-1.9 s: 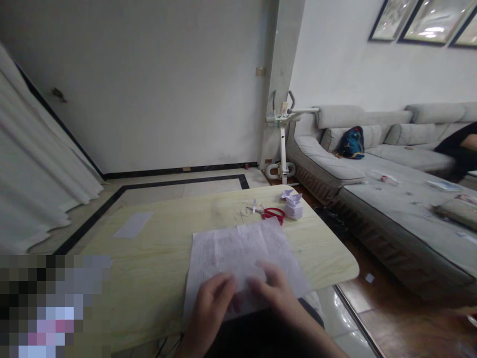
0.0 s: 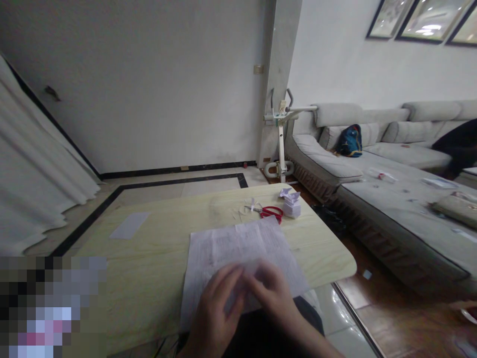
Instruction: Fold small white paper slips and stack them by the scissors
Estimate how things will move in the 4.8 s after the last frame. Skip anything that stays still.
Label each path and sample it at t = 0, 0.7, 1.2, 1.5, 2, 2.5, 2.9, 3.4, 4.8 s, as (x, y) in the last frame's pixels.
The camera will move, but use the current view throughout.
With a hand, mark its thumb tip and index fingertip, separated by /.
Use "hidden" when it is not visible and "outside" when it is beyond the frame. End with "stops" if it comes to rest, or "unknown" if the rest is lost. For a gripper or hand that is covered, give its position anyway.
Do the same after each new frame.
left hand: (238, 288)/(243, 271) (242, 282)/(246, 273) (248, 278)/(249, 276) (247, 281)/(248, 281) (245, 280)/(250, 285) (246, 283)/(252, 284) (249, 283)/(254, 287) (250, 286)/(257, 293) (230, 272)/(232, 274)
right hand: (243, 274)/(253, 287) (250, 271)/(250, 276) (247, 272)/(249, 280) (247, 271)/(252, 282) (248, 270)/(252, 282) (247, 271)/(250, 283) (246, 278)/(247, 283) (247, 278)/(251, 284) (249, 269)/(253, 273)

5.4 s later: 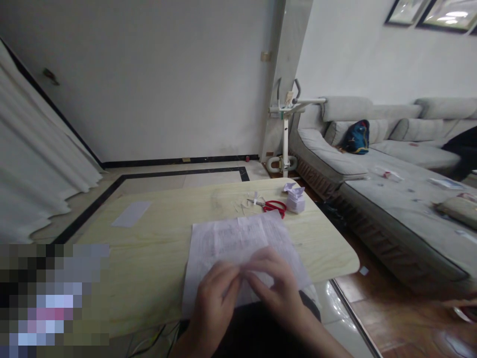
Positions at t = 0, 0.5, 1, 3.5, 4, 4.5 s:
small white paper slip: (244, 271) (244, 271) (247, 275) (249, 272) (256, 266) (259, 266)
left hand: (240, 273)/(250, 276) (246, 276)/(252, 277) (249, 278)/(253, 290) unknown
right hand: (246, 275)/(240, 270) (247, 273)/(247, 277) (252, 264)/(257, 273) (252, 259)/(258, 273) (258, 254)/(267, 269) (262, 251)/(269, 270)

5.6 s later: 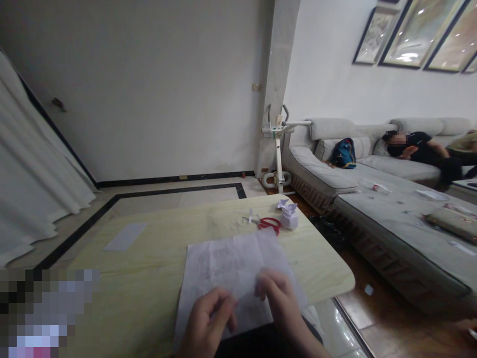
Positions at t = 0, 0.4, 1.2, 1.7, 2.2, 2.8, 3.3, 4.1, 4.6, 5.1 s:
small white paper slip: (247, 293) (241, 295) (240, 294) (242, 293) (240, 288) (239, 293) (236, 296) (237, 292) (240, 292) (240, 299)
left hand: (235, 296)/(232, 320) (234, 288)/(237, 308) (237, 300)/(235, 285) (239, 302)/(239, 289) (230, 297)/(234, 281) (230, 296)/(236, 287) (229, 291)/(232, 289) (236, 298)/(234, 285) (235, 296)/(239, 294) (235, 300)/(238, 312)
right hand: (259, 276)/(262, 299) (249, 283)/(255, 306) (238, 298)/(242, 299) (243, 288)/(244, 292) (247, 296)/(243, 290) (252, 296)/(241, 297) (250, 295)/(237, 299) (246, 292)/(239, 287) (242, 288)/(240, 289) (245, 300)/(246, 302)

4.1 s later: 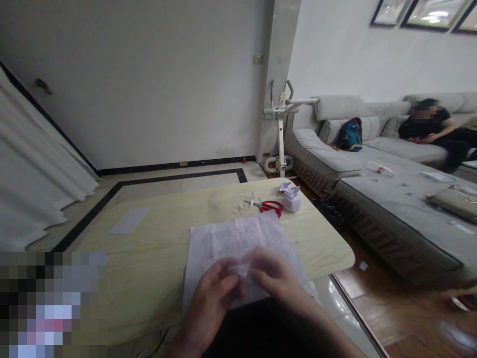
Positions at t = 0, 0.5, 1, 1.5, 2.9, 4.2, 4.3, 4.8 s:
left hand: (239, 276)/(238, 263) (238, 274)/(242, 271) (238, 277)/(242, 287) (235, 277)/(238, 286) (242, 277)/(244, 292) (234, 271)/(235, 287) (232, 270)/(234, 285) (241, 278)/(242, 291)
right hand: (248, 270)/(242, 266) (245, 267)/(243, 267) (248, 277)/(249, 279) (249, 274)/(250, 283) (244, 271)/(247, 281) (241, 272)/(251, 277) (241, 275)/(251, 279) (244, 270)/(248, 274)

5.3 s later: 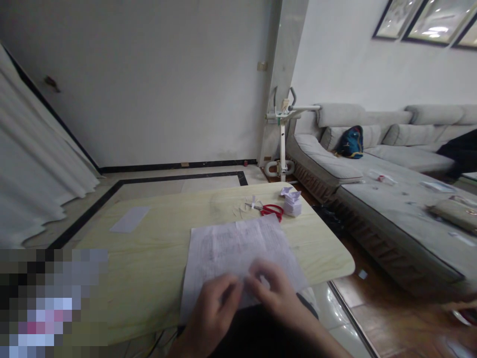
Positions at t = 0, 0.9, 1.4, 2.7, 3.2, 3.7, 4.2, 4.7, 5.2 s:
small white paper slip: (244, 281) (245, 281) (246, 279) (243, 278) (241, 278) (239, 280) (237, 279) stops
left hand: (241, 284)/(244, 298) (247, 282)/(246, 294) (244, 281)/(239, 300) (236, 279)/(242, 281) (233, 282)/(240, 282) (233, 280)/(240, 288) (230, 279)/(236, 284) (231, 277)/(234, 285) (231, 272)/(232, 283)
right hand: (247, 278)/(253, 287) (247, 269)/(254, 283) (248, 267)/(257, 284) (248, 277)/(247, 280) (246, 279)/(249, 285) (242, 280)/(245, 288) stops

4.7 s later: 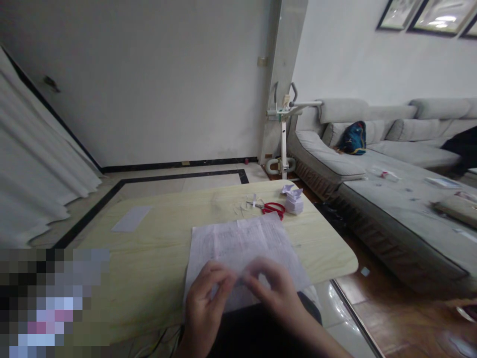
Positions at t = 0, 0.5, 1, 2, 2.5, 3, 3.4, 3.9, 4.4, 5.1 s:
left hand: (233, 276)/(235, 284) (232, 271)/(234, 282) (235, 272)/(235, 280) (242, 279)/(241, 295) (236, 272)/(235, 285) (236, 271)/(239, 294) (242, 273)/(244, 280) (236, 271)/(239, 276) stops
right hand: (245, 276)/(248, 282) (243, 276)/(247, 283) (245, 272)/(247, 286) (248, 265)/(256, 283) (249, 270)/(250, 279) (249, 275)/(247, 262) (249, 278)/(242, 270) (245, 297)/(239, 268) (248, 294)/(237, 269) (249, 296)/(236, 268)

